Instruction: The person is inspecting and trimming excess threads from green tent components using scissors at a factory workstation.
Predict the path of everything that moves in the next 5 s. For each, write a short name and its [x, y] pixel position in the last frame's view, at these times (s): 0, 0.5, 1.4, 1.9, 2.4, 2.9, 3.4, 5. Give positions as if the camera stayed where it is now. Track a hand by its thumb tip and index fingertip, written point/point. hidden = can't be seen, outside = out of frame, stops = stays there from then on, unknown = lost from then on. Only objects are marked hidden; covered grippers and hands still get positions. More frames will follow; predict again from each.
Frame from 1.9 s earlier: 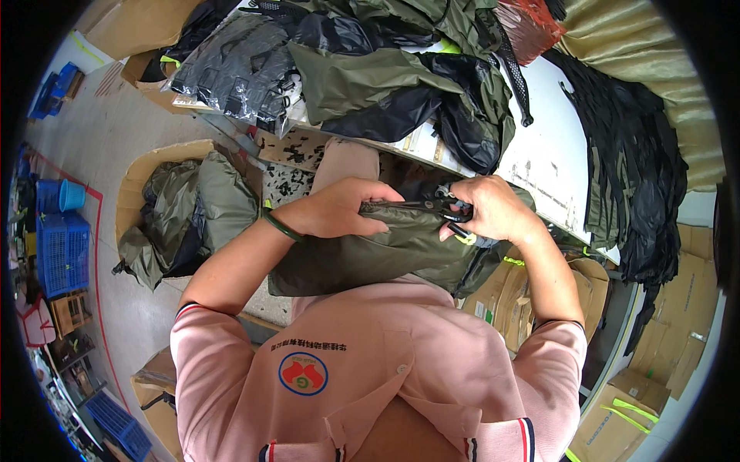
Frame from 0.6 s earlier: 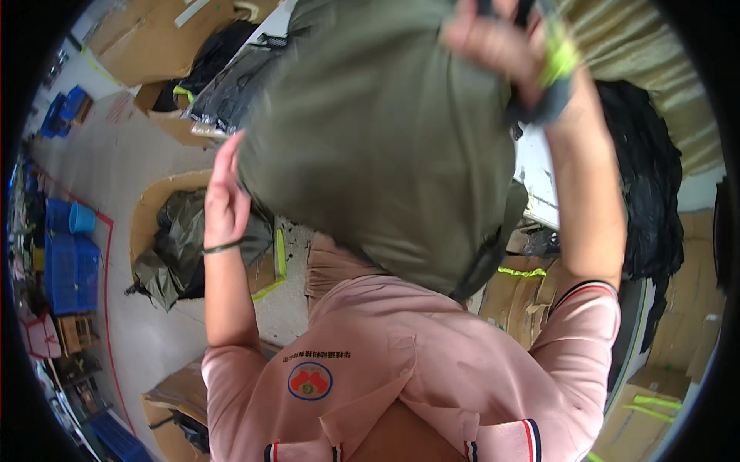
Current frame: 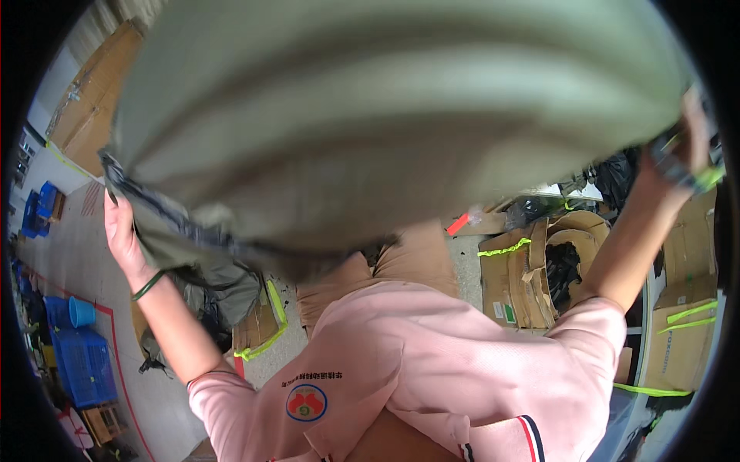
black scissors with yellow-wrapped handle: [682, 144] [477, 277] [494, 223] [495, 227] [494, 225] [489, 198] [479, 182] [459, 213]
green and black fabric piece: [387, 133] [392, 246] [415, 250] [417, 252] [416, 253] [418, 252] [402, 249] [384, 260]
left hand: [132, 201]/[134, 176] [408, 202]/[411, 183] [454, 226]/[464, 215] [454, 230]/[465, 218] [456, 231]/[467, 219] [469, 230]/[477, 217] [400, 210]/[398, 201] [417, 231]/[421, 209]
right hand: [643, 109]/[644, 94] [462, 284]/[469, 287] [501, 246]/[519, 228] [503, 249]/[523, 235] [507, 242]/[521, 229] [481, 223]/[485, 208] [471, 203]/[480, 194] [478, 225]/[484, 204]

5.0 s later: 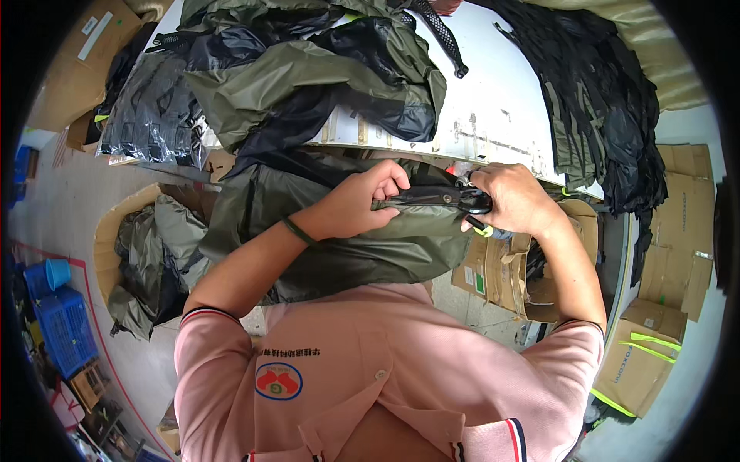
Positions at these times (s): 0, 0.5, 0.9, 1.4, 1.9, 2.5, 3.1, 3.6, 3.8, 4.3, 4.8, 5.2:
black scissors with yellow-wrapped handle: [451, 199] [446, 199] [455, 200] [450, 200] [446, 201] [448, 202] [511, 199] [423, 180] [371, 181] [338, 187] stops
green and black fabric piece: [347, 248] [343, 252] [344, 253] [344, 254] [345, 255] [346, 255] [350, 226] [335, 234] [327, 236] [329, 241] stops
left hand: [394, 215]/[402, 188] [397, 213]/[408, 188] [397, 211]/[408, 188] [399, 213]/[408, 189] [400, 213]/[410, 190] [401, 215]/[412, 191] [295, 186]/[291, 170] [286, 212]/[279, 185] [285, 214]/[280, 180] [288, 216]/[285, 180] [288, 224]/[286, 189] [288, 228]/[288, 189]
right hand: [471, 221]/[484, 195] [465, 226]/[480, 194] [471, 227]/[483, 191] [468, 228]/[486, 198] [462, 231]/[483, 201] [463, 234]/[486, 204] [517, 206]/[526, 195] [408, 211]/[431, 173] [370, 216]/[391, 176] [345, 218]/[369, 179] [344, 224]/[368, 183] [348, 225]/[376, 188]

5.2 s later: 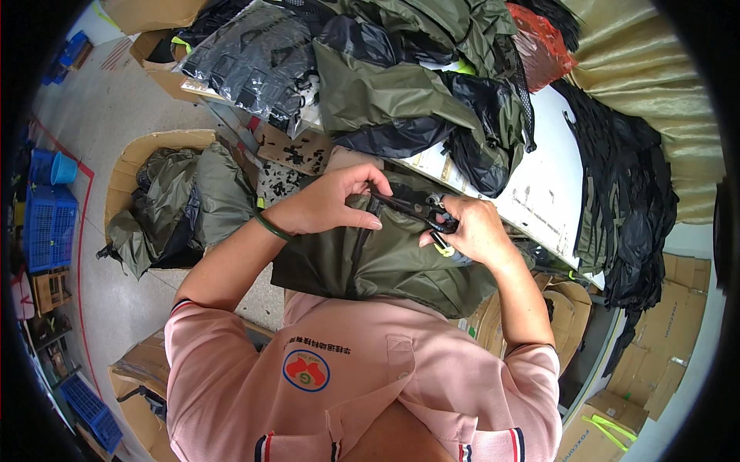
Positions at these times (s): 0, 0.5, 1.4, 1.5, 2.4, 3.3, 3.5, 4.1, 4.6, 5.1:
black scissors with yellow-wrapped handle: [423, 209] [559, 145] hidden hidden [523, 171] [440, 160] [427, 160] [423, 160] [417, 164] [448, 182]
green and black fabric piece: [388, 256] [245, 177] [171, 195] stops
green and black fabric piece: [414, 106] [414, 106] [653, 209] [691, 247] [384, 191] [382, 217] [380, 219] [382, 219] [380, 219] [371, 210]
left hand: [379, 229]/[391, 195] [62, 216]/[59, 191] [540, 274]/[573, 239] [578, 297]/[606, 248] [251, 119]/[254, 118] [370, 163]/[367, 145] [370, 168]/[365, 149] [374, 173]/[375, 150] [376, 179]/[382, 156] [331, 148]/[333, 122]
right hand: [422, 245]/[453, 223] [534, 153]/[550, 156] unknown

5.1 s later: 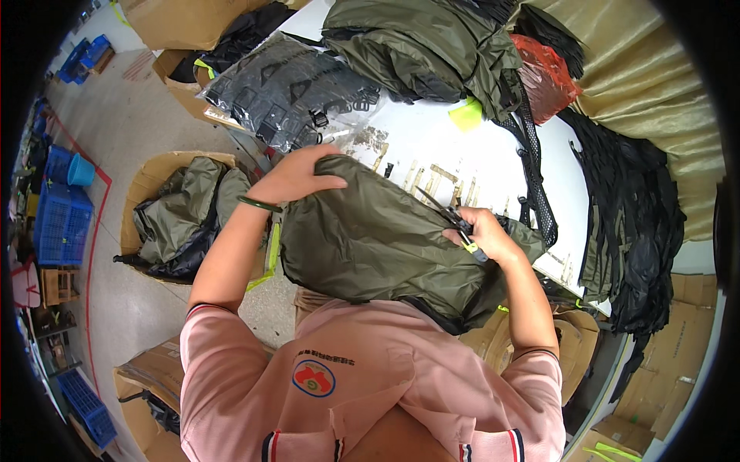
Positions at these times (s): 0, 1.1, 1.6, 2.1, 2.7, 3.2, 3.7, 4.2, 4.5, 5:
black scissors with yellow-wrapped handle: [453, 218] hidden [546, 304] [498, 325] [537, 275] [540, 280] [568, 261] [536, 276] [524, 270] [520, 268]
green and black fabric piece: [382, 243] [509, 128] [430, 237] [444, 259] [452, 278] [449, 278] [461, 266] [437, 277] stops
left hand: [345, 185]/[347, 160] [365, 148]/[354, 137] [295, 186]/[297, 154] [499, 239]/[509, 225] [493, 268]/[508, 254] [493, 276]/[511, 265] [470, 245]/[478, 231] [470, 265]/[469, 260] stops

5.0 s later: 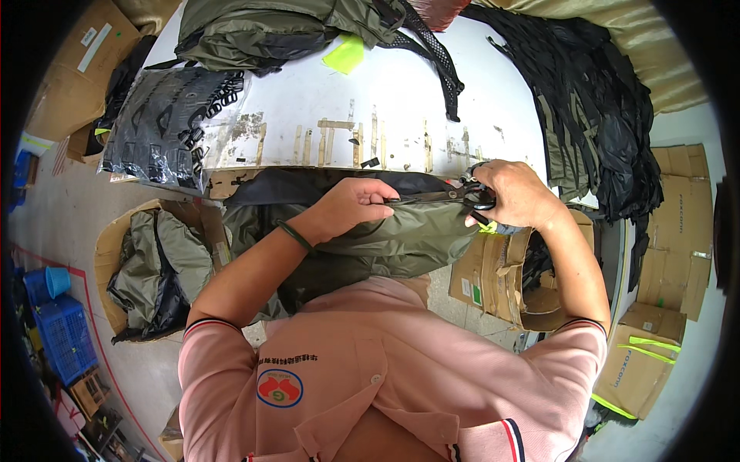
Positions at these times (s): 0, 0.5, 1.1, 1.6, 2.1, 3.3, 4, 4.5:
black scissors with yellow-wrapped handle: [458, 195] [462, 196] [451, 199] [448, 200] [444, 197] [491, 177] [474, 163] [357, 193]
green and black fabric piece: [358, 244] [358, 245] [357, 247] [356, 250] [356, 250] [343, 221] [338, 237] [317, 253]
left hand: [392, 214]/[397, 203] [392, 215]/[397, 203] [392, 217]/[397, 207] [392, 219]/[399, 210] [397, 218]/[402, 208] [290, 182]/[290, 170] [282, 199]/[283, 198] [276, 203]/[279, 207]
right hand: [472, 220]/[491, 191] [477, 220]/[493, 192] [467, 221]/[487, 194] [465, 222]/[484, 195] [464, 220]/[479, 195] [488, 188]/[497, 180] [477, 177]/[488, 169] [370, 219]/[388, 182]

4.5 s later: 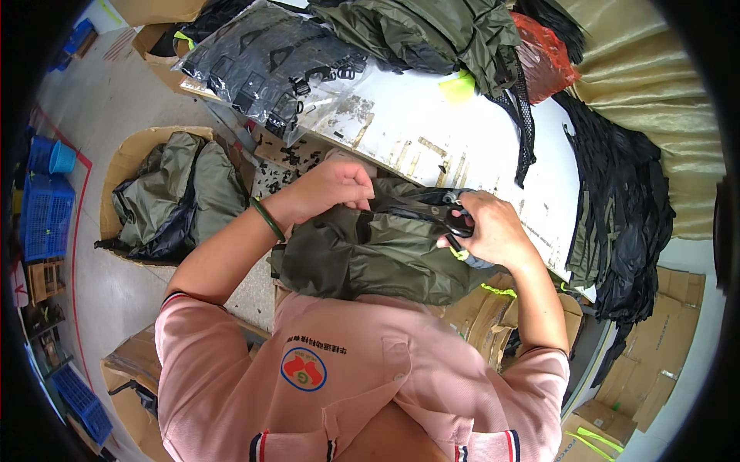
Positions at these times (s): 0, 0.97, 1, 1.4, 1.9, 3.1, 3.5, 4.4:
black scissors with yellow-wrapped handle: [441, 215] [426, 192] [430, 195] [417, 201] [413, 201] [416, 128] [503, 81] [703, 145]
green and black fabric piece: [387, 252] [384, 249] [385, 249] [384, 249] [383, 250] [384, 250] [129, 185] [151, 179]
green and black fabric piece: [422, 32] [422, 32] [422, 32] [422, 32] [422, 32] [422, 32] [422, 32] [555, 73]
left hand: [370, 191]/[368, 196] [369, 203]/[371, 194] [368, 203]/[371, 193] [367, 202]/[372, 190] [366, 202]/[371, 191] [324, 204]/[322, 183] unknown
right hand: [444, 241]/[470, 217] [411, 202]/[431, 180] [421, 209]/[444, 184] [419, 228]/[447, 201] [413, 224]/[444, 201] [398, 153]/[403, 139] [489, 84]/[501, 82] [687, 129]/[693, 127]

